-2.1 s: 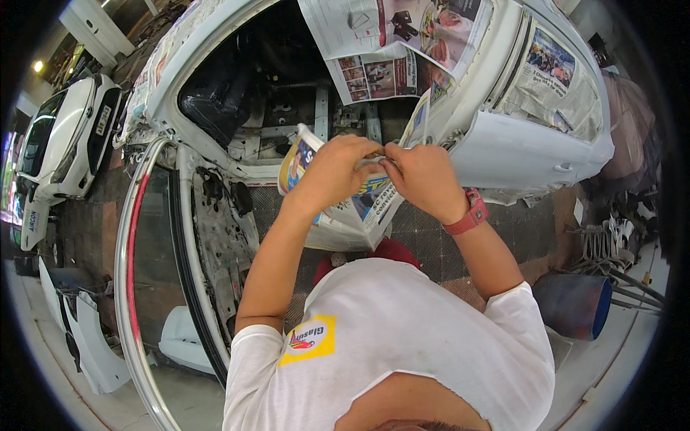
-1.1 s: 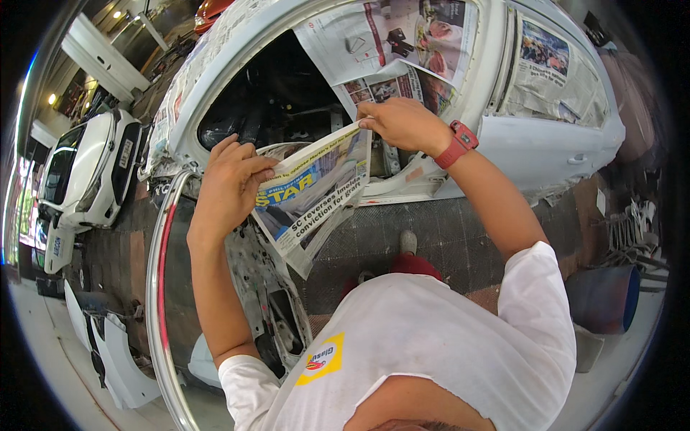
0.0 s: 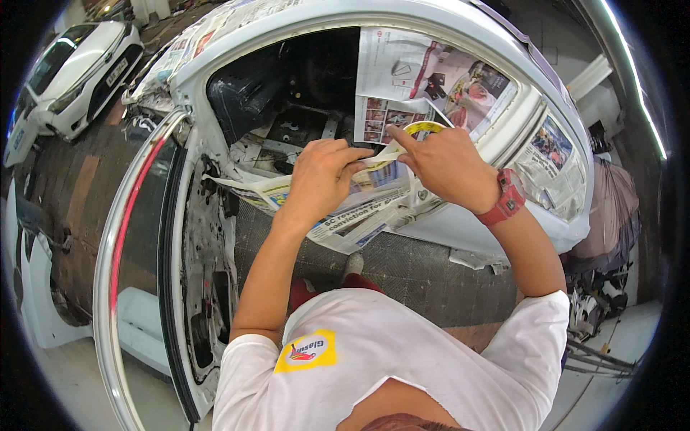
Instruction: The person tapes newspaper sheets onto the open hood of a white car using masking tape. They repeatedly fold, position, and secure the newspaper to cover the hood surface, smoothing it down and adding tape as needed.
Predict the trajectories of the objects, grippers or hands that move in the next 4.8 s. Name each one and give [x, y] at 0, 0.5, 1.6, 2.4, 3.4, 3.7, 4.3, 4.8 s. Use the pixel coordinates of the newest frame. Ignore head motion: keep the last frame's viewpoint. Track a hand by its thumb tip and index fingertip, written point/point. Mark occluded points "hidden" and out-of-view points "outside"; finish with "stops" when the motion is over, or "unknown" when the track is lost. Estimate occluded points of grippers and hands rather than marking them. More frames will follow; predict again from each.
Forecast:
Philippine Star newspaper sheet: [350, 205] [346, 216] [357, 178] [309, 94] [287, 80] [286, 78] [285, 77] [288, 83]
masking tape roll: [423, 131] [409, 168] [403, 133] [419, 32] [410, 30] stops
left hand: [361, 166]/[366, 153] [341, 205]/[345, 196] [354, 174]/[364, 149] [225, 110]/[224, 110] [210, 93]/[205, 95] [212, 91]/[207, 94] [212, 93]/[208, 101] [212, 94]/[214, 94]
right hand: [404, 158]/[396, 131] [385, 191]/[388, 183] [386, 157]/[389, 155] [386, 35]/[392, 36] [376, 31]/[384, 35] [376, 33]/[382, 36] [375, 33]/[380, 36] [373, 29]/[378, 31]

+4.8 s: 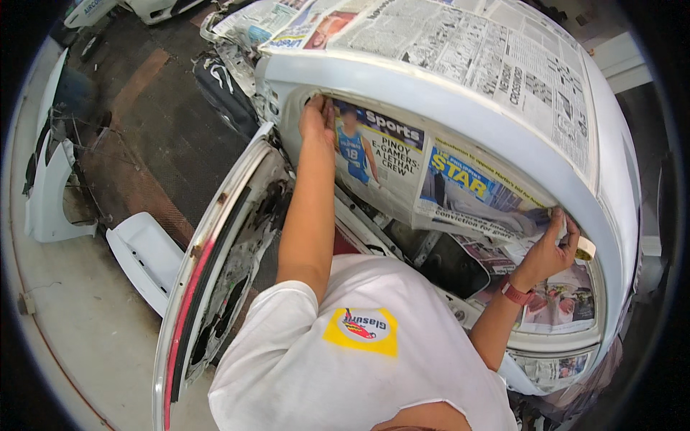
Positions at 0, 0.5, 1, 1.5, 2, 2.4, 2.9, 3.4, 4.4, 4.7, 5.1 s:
Philippine Star newspaper sheet: [423, 179] [420, 175] [420, 174] [421, 173] [423, 174] [427, 173] [434, 179] [453, 189] [489, 224] [500, 227] [510, 241]
masking tape roll: [583, 250] [574, 254] [570, 253] [569, 253] [569, 252] [567, 251] [568, 250] [568, 249] [569, 248] [570, 259] [570, 255]
left hand: [315, 96]/[319, 94] [304, 95]/[317, 90] [301, 94]/[320, 89] [303, 91]/[328, 90] [317, 92]/[340, 93] [352, 99]/[372, 103] [390, 109]/[410, 118] [426, 120]/[443, 133] [510, 158]/[513, 177] [515, 158]/[520, 182] [537, 173]/[540, 198]
right hand: [559, 210]/[561, 211] [551, 215]/[552, 218] [547, 215]/[548, 218] [543, 213]/[547, 216] [545, 208]/[547, 213] [543, 206]/[545, 212] [538, 205]/[543, 211] [539, 203]/[544, 209] [541, 205]/[548, 214] [545, 217]/[549, 224] [552, 214]/[553, 220]

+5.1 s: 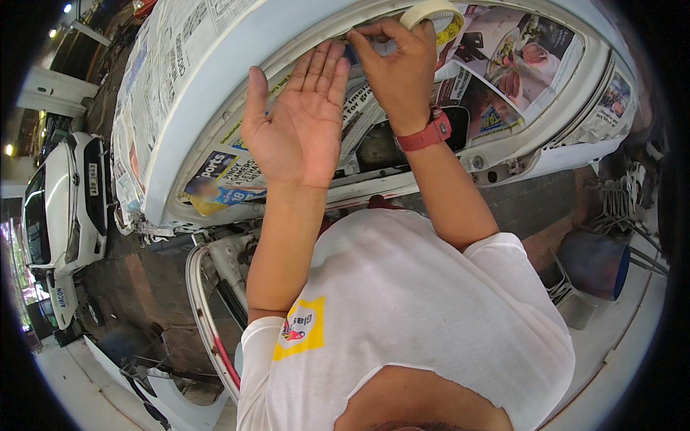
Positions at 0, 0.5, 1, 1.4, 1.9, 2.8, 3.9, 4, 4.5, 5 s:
Philippine Star newspaper sheet: [345, 113] [259, 158] [282, 150] [281, 149] [277, 148] [293, 139] [294, 135] [294, 135] [299, 128] [310, 130]
masking tape roll: [433, 23] [485, 77] [469, 129] [472, 123] [418, 155] [358, 145] [356, 137] [356, 137] [357, 145] [371, 156]
left hand: [244, 71]/[317, 46] [268, 61]/[334, 35] [205, 172]/[218, 152] [184, 198]/[194, 180] [182, 197]/[196, 176] [192, 191]/[194, 195] [196, 192]/[199, 197] [195, 192]/[199, 197] [198, 188]/[200, 191] [197, 198]/[199, 193]
right hand: [352, 34]/[363, 32] [429, 80]/[438, 85] [435, 147]/[442, 149] [439, 141]/[446, 144] [388, 179]/[396, 180] [336, 174]/[345, 173] [335, 169]/[344, 166] [335, 170]/[344, 166] [336, 174]/[344, 172] [347, 183]/[354, 182]

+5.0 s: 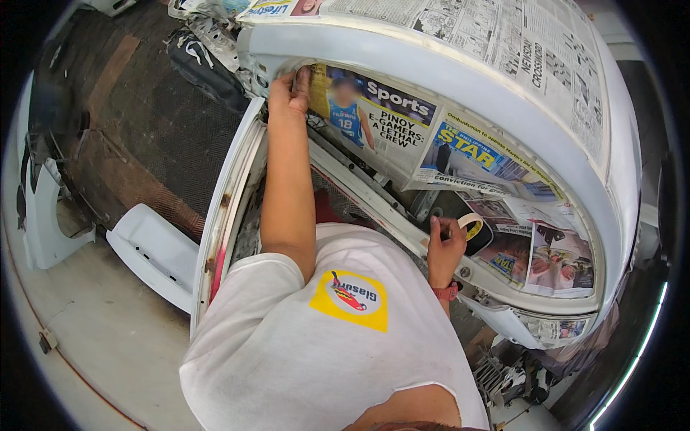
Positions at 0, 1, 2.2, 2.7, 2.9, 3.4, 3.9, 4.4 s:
Philippine Star newspaper sheet: [426, 144] [370, 122] [455, 161] stops
masking tape roll: [469, 226] [456, 249] [460, 288] [413, 272] [438, 276] [496, 241] [506, 220] [512, 204]
long masking tape strip: hidden hidden [467, 275] [489, 284] [508, 311] [505, 235] [526, 189] [529, 178]
left hand: [289, 71]/[291, 68] [236, 54]/[253, 55] [475, 260]/[474, 261] [531, 269]/[530, 275] [534, 306]/[532, 302] [528, 228]/[536, 233] [550, 185]/[552, 185] [551, 173]/[555, 175]
right hand: [435, 220]/[438, 224] [426, 242]/[427, 246] [458, 295]/[466, 277] [427, 259]/[424, 260] [452, 271]/[448, 265] [481, 241]/[479, 237] [503, 200]/[497, 201] [508, 185]/[503, 187]

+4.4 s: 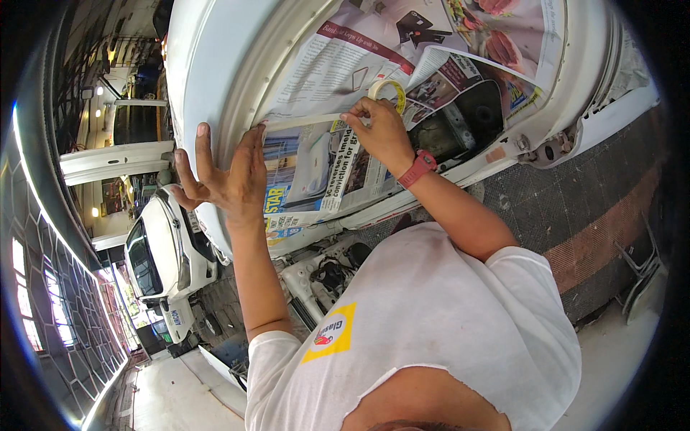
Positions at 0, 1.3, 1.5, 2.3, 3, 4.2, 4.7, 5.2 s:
Philippine Star newspaper sheet: [304, 181] [304, 181] [306, 182] [303, 179] [306, 178] [285, 187] stops
masking tape roll: [386, 97] [412, 103] [410, 106] [408, 97] [406, 98] [413, 96] [424, 103] [378, 122]
long masking tape strip: [304, 122] [315, 120] [318, 121] [311, 120] [311, 118] [337, 93] [339, 91] [305, 111]
left hand: [260, 133]/[254, 136] [314, 156]/[299, 144] [370, 170]/[375, 143] [367, 160]/[367, 130] [375, 163]/[374, 148] [433, 139]/[430, 148] [445, 159]/[446, 159] [453, 157]/[450, 154]
right hand: [343, 119]/[355, 117] [370, 119]/[378, 108] [374, 120]/[380, 112] [358, 106]/[371, 104] [361, 106]/[368, 98] [381, 104]/[386, 103] [382, 100]/[390, 105] [347, 119]/[353, 98]

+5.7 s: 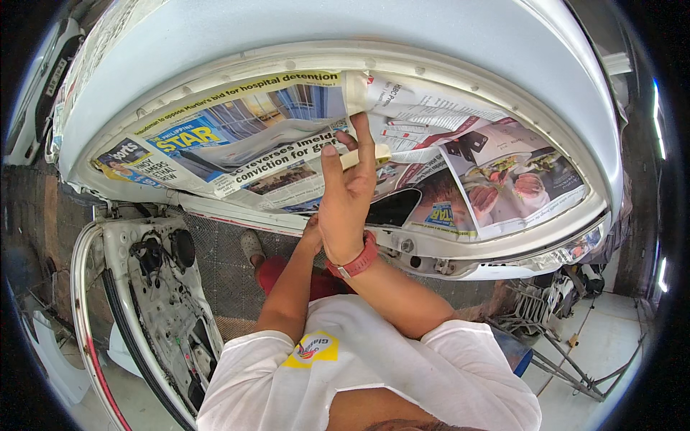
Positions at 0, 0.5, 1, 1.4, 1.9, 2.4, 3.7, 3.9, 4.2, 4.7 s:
masking tape roll: [367, 158] [370, 163] [368, 151] [369, 142] [381, 151] [376, 198] [397, 181] [388, 174] [426, 173] [406, 137]
short masking tape piece: hidden hidden hidden hidden hidden hidden [359, 203] [340, 197] [367, 159] [371, 119]
left hand: [332, 211]/[331, 202] [329, 204]/[330, 193] [328, 214]/[331, 206] [328, 213]/[332, 204] [325, 217]/[328, 210] [322, 222]/[318, 221] [348, 213]/[350, 204] [330, 204]/[332, 187] [313, 218]/[308, 206] [329, 181]/[315, 179]
right hand: [325, 150]/[357, 115] [323, 154]/[347, 121] [319, 138]/[350, 106] [307, 137]/[352, 93] [320, 155]/[359, 111] [352, 220]/[371, 186] [349, 209]/[362, 187] [343, 202]/[352, 194] [381, 161]/[387, 158] [368, 126]/[367, 130]

